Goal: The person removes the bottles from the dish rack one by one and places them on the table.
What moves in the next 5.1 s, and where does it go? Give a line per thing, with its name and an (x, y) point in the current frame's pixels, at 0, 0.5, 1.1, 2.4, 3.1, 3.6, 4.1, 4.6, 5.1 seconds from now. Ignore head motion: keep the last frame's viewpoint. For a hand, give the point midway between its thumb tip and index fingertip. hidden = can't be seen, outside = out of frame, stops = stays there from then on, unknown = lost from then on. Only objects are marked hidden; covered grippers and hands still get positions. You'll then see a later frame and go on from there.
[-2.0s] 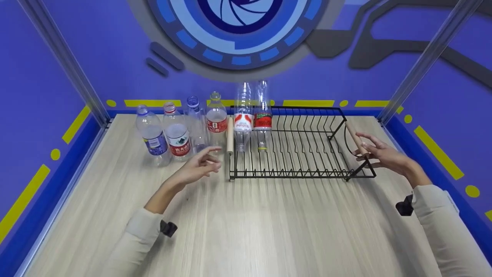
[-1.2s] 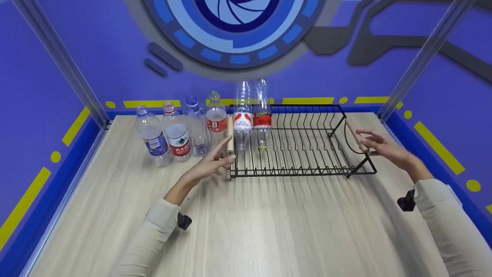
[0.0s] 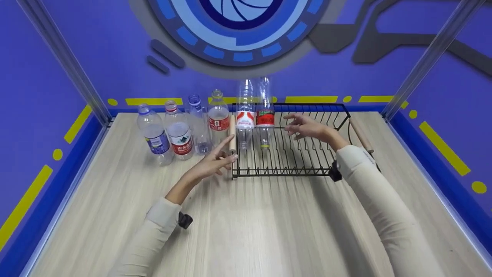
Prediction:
clear bottle with red label and yellow neck ring: (265, 115) (265, 115) (266, 113) (306, 121) (294, 132) (286, 140) (282, 148) (279, 153) (278, 161)
left hand: (237, 148) (237, 149) (237, 149) (237, 148) (237, 148) (238, 149) (241, 146) (246, 149) (251, 161)
right hand: (287, 126) (275, 120) (270, 123) (313, 130) (311, 136) (305, 142) (302, 148) (299, 153) (299, 159)

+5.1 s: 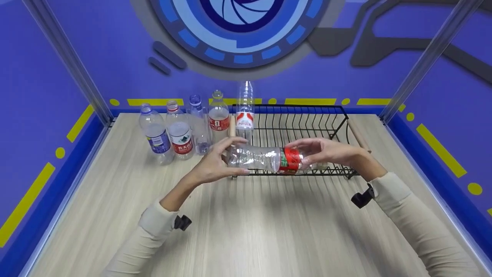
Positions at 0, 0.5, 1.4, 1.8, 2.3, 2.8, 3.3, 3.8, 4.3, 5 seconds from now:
clear bottle with red label and yellow neck ring: (277, 159) (275, 167) (269, 170) (254, 162) (228, 135) (212, 128) (200, 128) (180, 129) (139, 123) (117, 129)
left hand: (251, 160) (259, 171) (256, 175) (243, 168) (218, 151) (208, 146) (204, 146) (185, 143) (151, 137) (127, 140)
right hand: (298, 158) (291, 166) (304, 160) (322, 149) (346, 138) (360, 136) (360, 141) stops

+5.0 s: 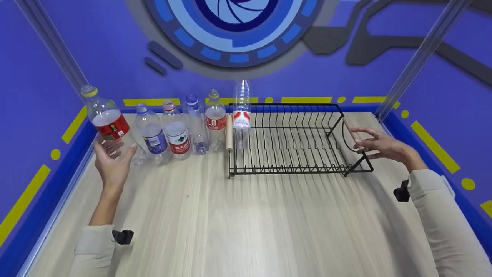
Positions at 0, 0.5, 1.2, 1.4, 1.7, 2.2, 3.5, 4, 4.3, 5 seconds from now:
clear bottle with red label and yellow neck ring: (114, 129) (122, 138) (127, 141) stops
left hand: (123, 140) (127, 148) (135, 151) (138, 151) (139, 152) (126, 158) (197, 169) (225, 154) (233, 153) (235, 152)

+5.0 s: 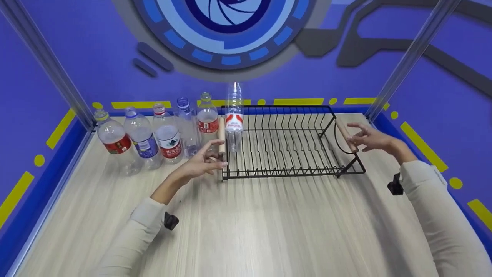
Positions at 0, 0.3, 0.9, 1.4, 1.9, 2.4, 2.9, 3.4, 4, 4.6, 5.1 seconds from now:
ribbed clear bottle with white and red label: (234, 119) (234, 119) (234, 119) (234, 119) (234, 119) (234, 118) (242, 114) (257, 111) (272, 111) (276, 120) (273, 126)
right hand: (349, 134) (335, 119) (281, 117) (253, 118) (242, 118) (240, 122) (247, 120) (261, 116) (276, 118) (284, 127) (284, 134)

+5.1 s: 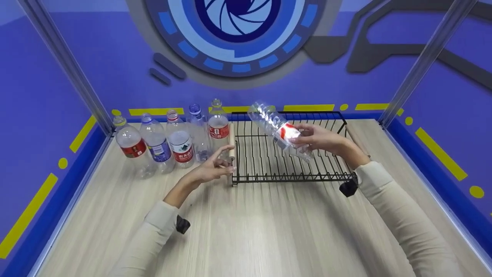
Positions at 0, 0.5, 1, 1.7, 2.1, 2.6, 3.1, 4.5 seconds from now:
ribbed clear bottle with white and red label: (281, 131) (280, 147) (283, 153) (289, 157) (286, 158) (279, 162) (276, 165) (257, 154)
left hand: (237, 161) (236, 160) (236, 160) (236, 159) (239, 161) (250, 167) (258, 171) (238, 166)
right hand: (294, 139) (295, 150) (299, 151) (305, 155) (302, 156) (296, 158) (293, 161) (319, 149)

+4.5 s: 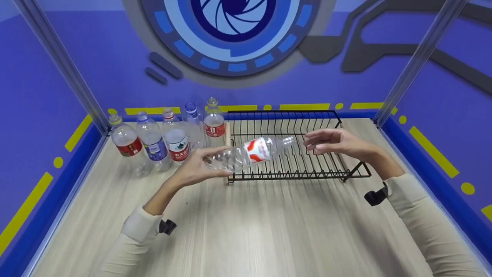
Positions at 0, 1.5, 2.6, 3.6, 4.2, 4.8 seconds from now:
ribbed clear bottle with white and red label: (252, 152) (195, 145) (172, 151) (117, 143) (87, 147) (83, 154)
left hand: (234, 164) (194, 167) (179, 172) (134, 161) (105, 161) (102, 163)
right hand: (314, 146) (352, 143) stops

